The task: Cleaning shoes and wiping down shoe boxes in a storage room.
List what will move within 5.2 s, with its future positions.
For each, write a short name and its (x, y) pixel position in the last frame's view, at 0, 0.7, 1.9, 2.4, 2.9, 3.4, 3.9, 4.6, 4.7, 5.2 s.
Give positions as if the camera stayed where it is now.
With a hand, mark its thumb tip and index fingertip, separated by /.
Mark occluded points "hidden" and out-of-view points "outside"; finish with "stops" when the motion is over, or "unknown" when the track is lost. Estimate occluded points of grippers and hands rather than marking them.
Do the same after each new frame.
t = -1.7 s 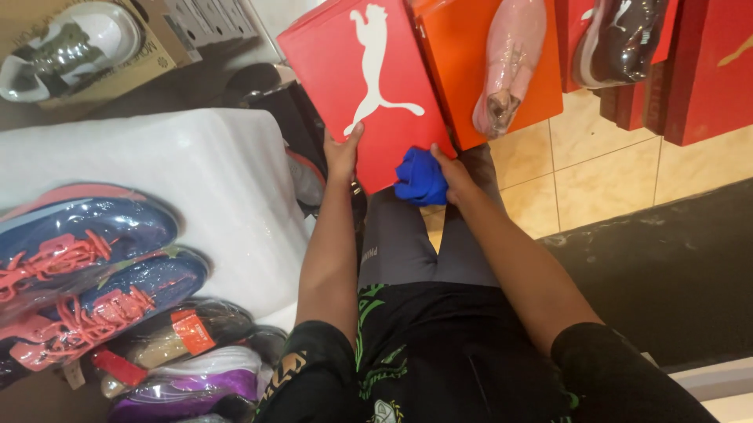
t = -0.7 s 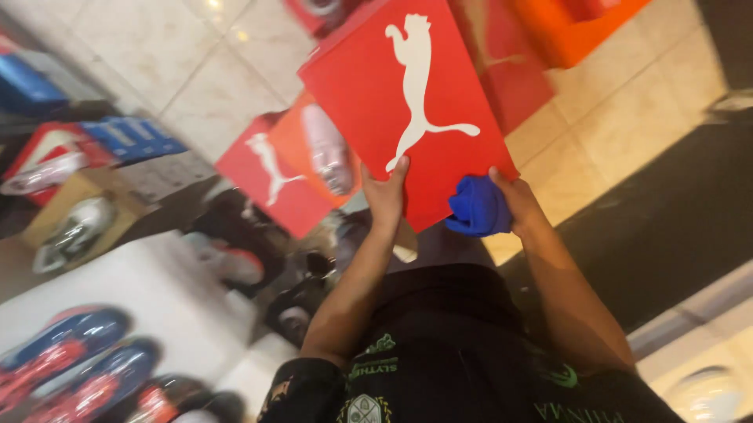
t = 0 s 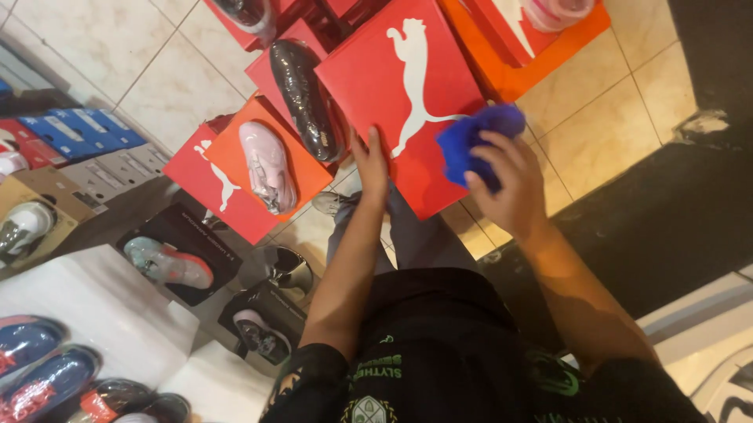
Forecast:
red Puma shoe box: (409, 103) (416, 101) (416, 152) stops
blue cleaning cloth: (476, 143) (466, 103) (383, 184) (320, 238) (361, 266) (304, 342) (387, 276) (316, 324) (314, 326) (350, 401)
left hand: (373, 125)/(350, 124) (373, 121)/(343, 103) (359, 208)/(353, 170) (223, 299)/(210, 253) (328, 277)/(318, 243) (348, 368)/(326, 344) (252, 308)/(234, 317) (84, 418)/(80, 381) (64, 402)/(46, 390) (334, 371)/(333, 359)
right hand: (470, 172)/(475, 148) (411, 128)/(412, 82) (479, 177)/(486, 157) (422, 184)/(425, 154) (378, 268)/(386, 234) (360, 318)/(335, 278) (447, 247)/(439, 230) (556, 240)/(580, 221) (578, 248)/(601, 223) (344, 348)/(347, 294)

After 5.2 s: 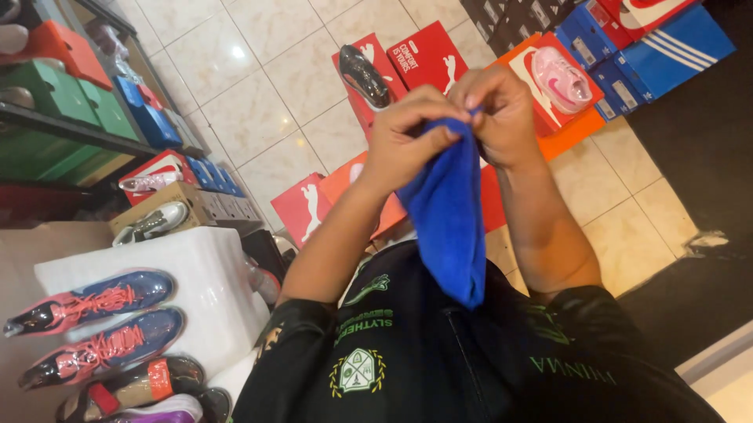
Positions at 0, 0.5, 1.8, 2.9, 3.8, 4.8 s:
blue cleaning cloth: (449, 206) (474, 163) (505, 156) (523, 168) (487, 173) (495, 173)
left hand: (462, 134)/(467, 118) (463, 125)/(473, 93) (438, 148)/(443, 140) (467, 155)/(468, 151) (460, 151)/(445, 125) (485, 207)/(499, 177)
right hand: (471, 123)/(471, 108) (475, 116)/(488, 96) (545, 227)/(549, 224) (545, 228)/(554, 223) (528, 197)/(533, 198) (507, 177)/(509, 179)

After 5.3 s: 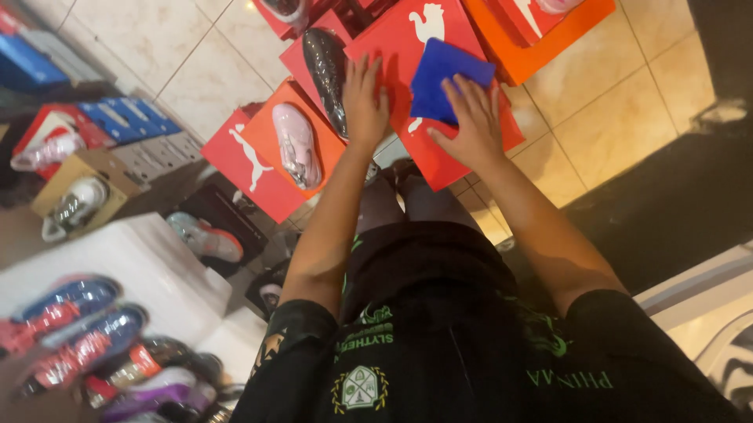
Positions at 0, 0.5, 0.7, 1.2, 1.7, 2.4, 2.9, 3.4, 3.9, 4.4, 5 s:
red Puma shoe box: (429, 80) (437, 77) (435, 72) (433, 69) (429, 60) (450, 52) (434, 50) (437, 55) stops
blue cleaning cloth: (449, 82) (457, 103) (435, 43) (430, 39) (451, 41) outside outside (483, 4) outside outside outside
left hand: (379, 89)/(380, 59) (386, 59)/(385, 31) (382, 44)/(381, 24) (366, 21)/(371, 9) (362, 21)/(330, 7) (414, 65)/(383, 62) (403, 66)/(375, 59) (417, 63)/(367, 64) (406, 60)/(369, 59) (409, 59)/(371, 56) (419, 57)/(368, 55)
right hand: (431, 129)/(442, 84) (444, 120)/(449, 89) (416, 72)/(418, 36) (404, 85)/(408, 35) (431, 87)/(426, 37) (394, 43)/outside (429, 35)/outside outside outside outside outside

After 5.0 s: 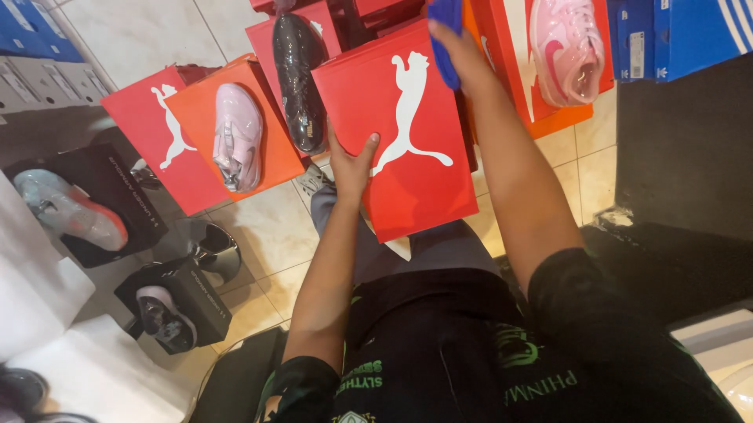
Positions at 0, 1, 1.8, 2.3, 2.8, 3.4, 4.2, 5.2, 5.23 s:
red Puma shoe box: (397, 133) (398, 130) (400, 136) (396, 145) (369, 130) (370, 126) (386, 129) (422, 127) (424, 129)
blue cleaning cloth: (445, 38) (456, 113) (461, 146) (437, 66) (446, 202) (421, 205) (384, 156) (349, 90) (353, 99)
left hand: (381, 131)/(327, 110) (373, 129)/(330, 111) (379, 130)/(328, 110) (370, 145)/(330, 124) (356, 143)/(306, 131) (353, 139)/(306, 130) (333, 125)/(317, 111) (353, 81)/(343, 76) (361, 89)/(349, 84)
right hand: (426, 32)/(434, 31) (441, 101)/(445, 81) (441, 131)/(447, 121) (420, 61)/(423, 58) (461, 183)/(445, 178) (429, 183)/(420, 179) (390, 186)/(381, 169) (419, 122)/(414, 86) (418, 122)/(414, 86)

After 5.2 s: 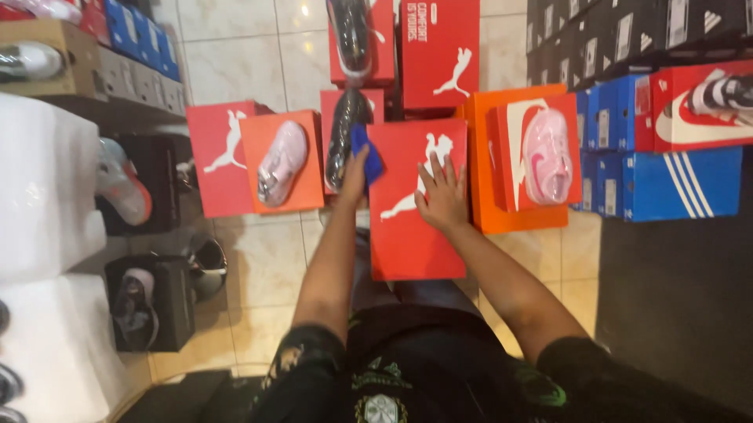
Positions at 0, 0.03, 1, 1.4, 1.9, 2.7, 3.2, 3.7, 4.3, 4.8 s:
blue cleaning cloth: (366, 154) (367, 161) (373, 230) (364, 148) (368, 144) (374, 132) (377, 226) (377, 204) (380, 206) (376, 230)
left hand: (372, 148)/(363, 142) (376, 155)/(367, 149) (378, 208)/(379, 208) (367, 139)/(371, 139) (371, 135)/(376, 140) (379, 126)/(374, 122) (378, 219)/(378, 214) (380, 196)/(379, 192) (380, 197)/(375, 190) (377, 214)/(381, 213)

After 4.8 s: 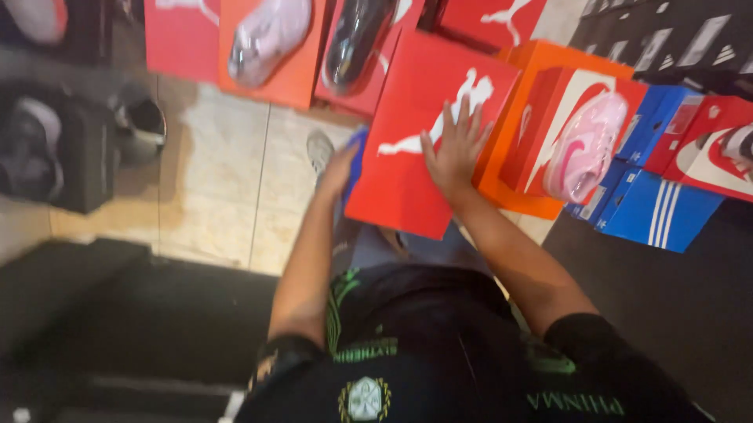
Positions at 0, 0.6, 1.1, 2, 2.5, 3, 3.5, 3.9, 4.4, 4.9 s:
red Puma shoe box: (429, 132) (420, 130) (427, 119) (435, 153) (438, 145) (436, 146) (440, 143) (437, 149) (427, 150) (416, 146)
blue cleaning cloth: (354, 162) (408, 230) (336, 195) (477, 61) (448, 44) (415, 100) (425, 90) (412, 156) (438, 160) (460, 55)
left hand: (363, 145)/(364, 145) (375, 214)/(382, 210) (323, 183)/(323, 174) (516, 64)/(504, 64) (481, 57)/(467, 57) (431, 142)/(446, 111) (435, 132)/(456, 106) (427, 189)/(443, 169) (448, 197)/(467, 179) (478, 100)/(493, 66)
right hand: (423, 134)/(445, 105) (421, 126)/(444, 93) (423, 122)/(446, 89) (429, 147)/(449, 115) (427, 142)/(446, 112) (437, 144)/(451, 121) (453, 148)/(469, 116) (454, 155)/(476, 113) (504, 140)/(491, 104) (428, 187)/(443, 153)

